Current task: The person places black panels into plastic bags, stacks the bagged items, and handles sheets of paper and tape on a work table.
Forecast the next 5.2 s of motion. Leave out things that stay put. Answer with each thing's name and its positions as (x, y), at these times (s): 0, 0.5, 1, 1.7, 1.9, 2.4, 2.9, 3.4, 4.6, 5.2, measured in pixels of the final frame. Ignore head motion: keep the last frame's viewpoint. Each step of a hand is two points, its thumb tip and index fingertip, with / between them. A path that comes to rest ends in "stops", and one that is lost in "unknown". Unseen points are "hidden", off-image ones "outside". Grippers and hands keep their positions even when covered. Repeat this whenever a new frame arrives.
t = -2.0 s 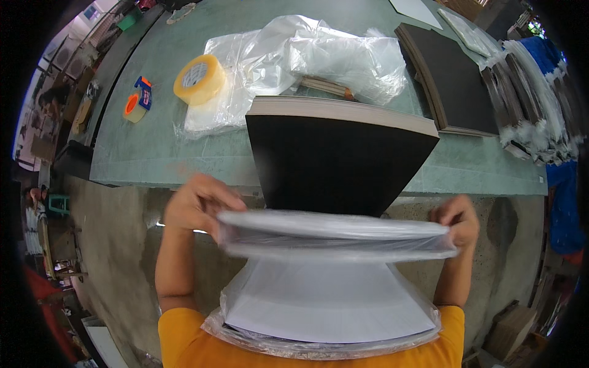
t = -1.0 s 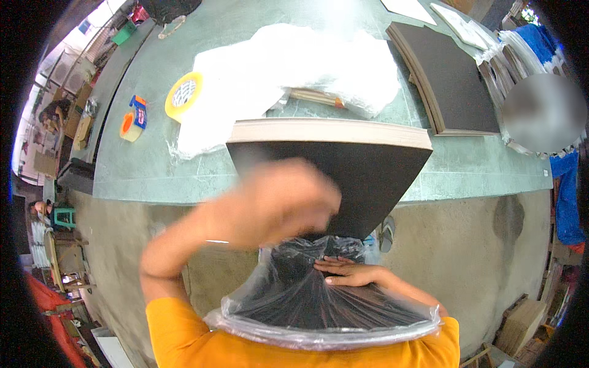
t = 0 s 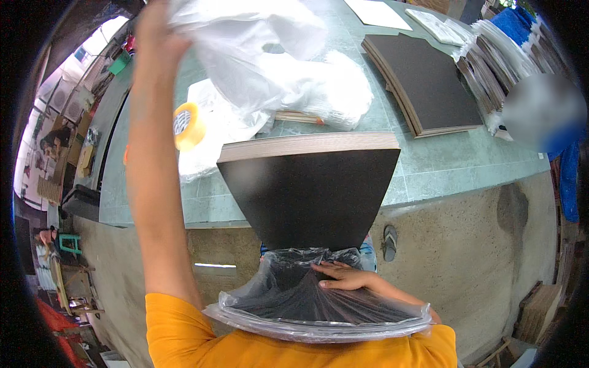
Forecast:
black and white panel: (315, 296) (309, 317) stops
black and white panel: (311, 196) (311, 196) (311, 196) (311, 196) (311, 196) (311, 196) (311, 196) (311, 196) (309, 242) (323, 291)
clear plastic bag: (315, 300) (309, 322) stops
clear plastic bag: (248, 41) (295, 236) (290, 217) (334, 210) (315, 239) (277, 212) (311, 258) (343, 270) (311, 248) (327, 292)
left hand: (171, 17)/(174, 13) (276, 226)/(284, 218) (254, 214)/(243, 197) (251, 231)/(256, 220) (162, 212)/(164, 205) (208, 203)/(206, 197) (314, 259)/(317, 252) (261, 272)/(276, 263) (212, 246)/(216, 218) (244, 251)/(248, 245)
right hand: (323, 286)/(313, 268) (367, 198)/(313, 207) (334, 227)/(334, 226) (414, 193)/(390, 188) (407, 212)/(395, 208) (388, 205)/(376, 211) (335, 291)/(326, 208) (357, 285)/(342, 289) (430, 245)/(422, 227) (414, 241)/(383, 241)

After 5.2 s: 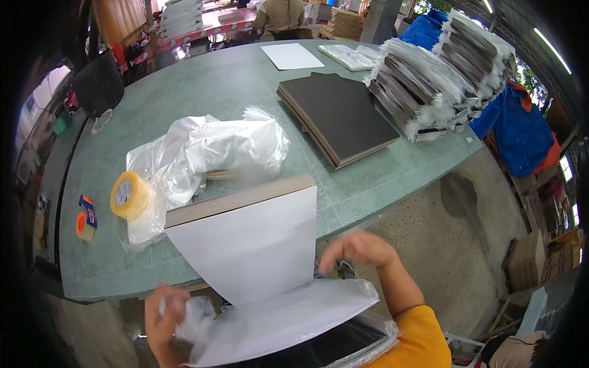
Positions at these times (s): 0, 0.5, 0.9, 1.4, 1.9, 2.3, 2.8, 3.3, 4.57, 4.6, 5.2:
black and white panel: (285, 322) (303, 341) (270, 341) (270, 341) (270, 341) (270, 341) (270, 341) (270, 341) (270, 341) (270, 341) hidden
black and white panel: (253, 247) (253, 247) (253, 247) (253, 247) (253, 247) (253, 247) (253, 247) (253, 247) (289, 302) (290, 303) (299, 345)
clear plastic bag: (290, 322) (303, 341) (271, 344) (271, 344) (271, 344) (271, 344) (271, 344) (271, 344) (271, 344) (271, 344) hidden
clear plastic bag: (195, 322) (212, 309) (223, 250) (285, 266) (258, 277) (201, 254) (267, 256) (280, 295) (291, 305) (292, 306) (302, 348)
clear plastic bag: hidden hidden hidden hidden hidden hidden hidden hidden (201, 297) (202, 298) (190, 319)
left hand: (205, 307)/(206, 301) (272, 281)/(265, 279) (211, 249)/(187, 209) (262, 280)/(257, 249) (265, 284)/(258, 276) (116, 247)/(107, 244) (247, 272)/(253, 274) (229, 340)/(228, 336) (231, 310)/(232, 308) (233, 309)/(234, 309) (262, 314)/(263, 316)
right hand: (349, 255)/(323, 265) (272, 311)/(270, 301) (275, 281)/(264, 262) (290, 260)/(282, 257) (276, 262)/(279, 261) (283, 259)/(283, 261) (266, 305)/(261, 295) (322, 292)/(324, 279) (317, 277)/(316, 274) (316, 278)/(315, 275) (293, 327)/(280, 314)

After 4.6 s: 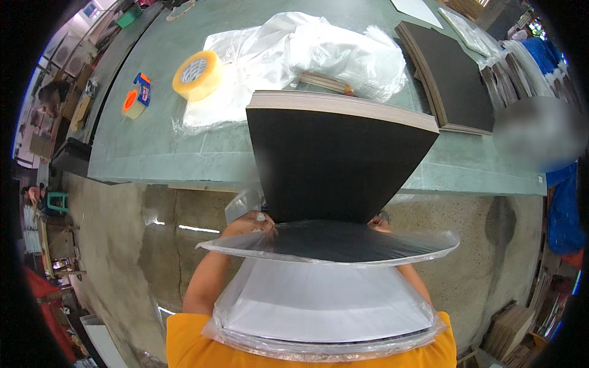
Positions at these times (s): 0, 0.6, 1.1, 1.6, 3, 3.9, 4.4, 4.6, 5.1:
black and white panel: (331, 243) (323, 291) (330, 293) stops
clear plastic bag: (331, 247) (323, 295) (329, 298) stops
clear plastic bag: (243, 204) (221, 224) (320, 210) (327, 199) (316, 203) (315, 182) (358, 204) (334, 237) (327, 212)
left hand: (272, 228)/(272, 227) (302, 244)/(300, 246) (307, 184)/(296, 134) (296, 205)/(293, 171) (345, 238)/(322, 225) (244, 168)/(241, 173) (343, 217)/(337, 219) (338, 196)/(341, 211) (264, 231)/(257, 224)
right hand: (365, 228)/(365, 224) (329, 271)/(320, 251) (356, 233)/(345, 204) (385, 188)/(380, 182) (343, 223)/(341, 222) (382, 196)/(373, 204) (393, 193)/(368, 195) (354, 251)/(344, 248) (388, 249)/(388, 238)

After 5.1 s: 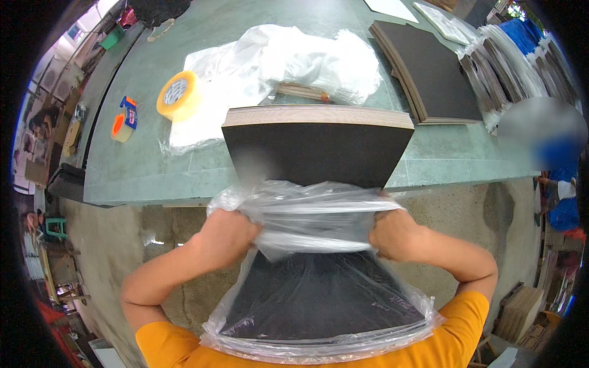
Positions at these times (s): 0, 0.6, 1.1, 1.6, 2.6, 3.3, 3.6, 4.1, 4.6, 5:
black and white panel: (315, 161) (313, 176) (327, 252) (303, 288) (316, 291) stops
clear plastic bag: (313, 219) (314, 167) (327, 254) (304, 288) (316, 295) stops
clear plastic bag: hidden (263, 225) (245, 217) (259, 221) (300, 234) (321, 234) (287, 196) (328, 221) (300, 256) (355, 215)
left hand: (254, 242)/(246, 236) (205, 171)/(229, 122) (240, 248)/(254, 239) (244, 333)/(270, 325) (309, 214)/(306, 175) (314, 218)/(297, 210) (221, 180)/(221, 180) (301, 203)/(302, 202) (248, 299)/(266, 280) (287, 286)/(266, 276)
right hand: (379, 250)/(378, 239) (426, 164)/(413, 123) (375, 237)/(365, 232) (408, 308)/(366, 309) (344, 251)/(329, 227) (334, 215)/(338, 217) (350, 194)/(346, 203) (338, 201)/(320, 195) (332, 280)/(330, 265) (423, 150)/(425, 138)

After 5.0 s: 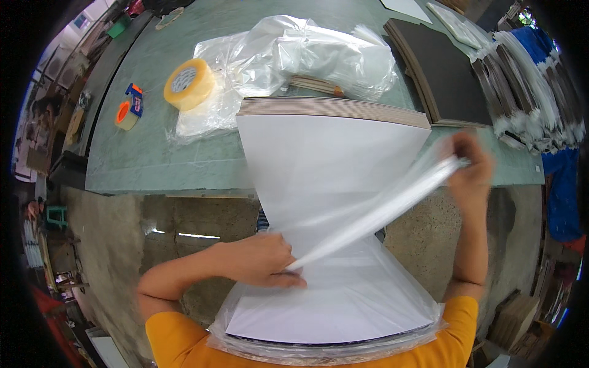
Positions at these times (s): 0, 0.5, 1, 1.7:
black and white panel: (327, 166) (327, 178) (333, 255) (326, 290)
clear plastic bag: (373, 213) (336, 175) (333, 258) (326, 294)
left hand: (295, 281)/(274, 269) (221, 170)/(239, 135) (267, 228)/(271, 227) (295, 253)/(306, 240)
right hand: (443, 155)/(446, 143) (444, 185)/(446, 159) (369, 233)/(366, 229) (329, 262)/(316, 252)

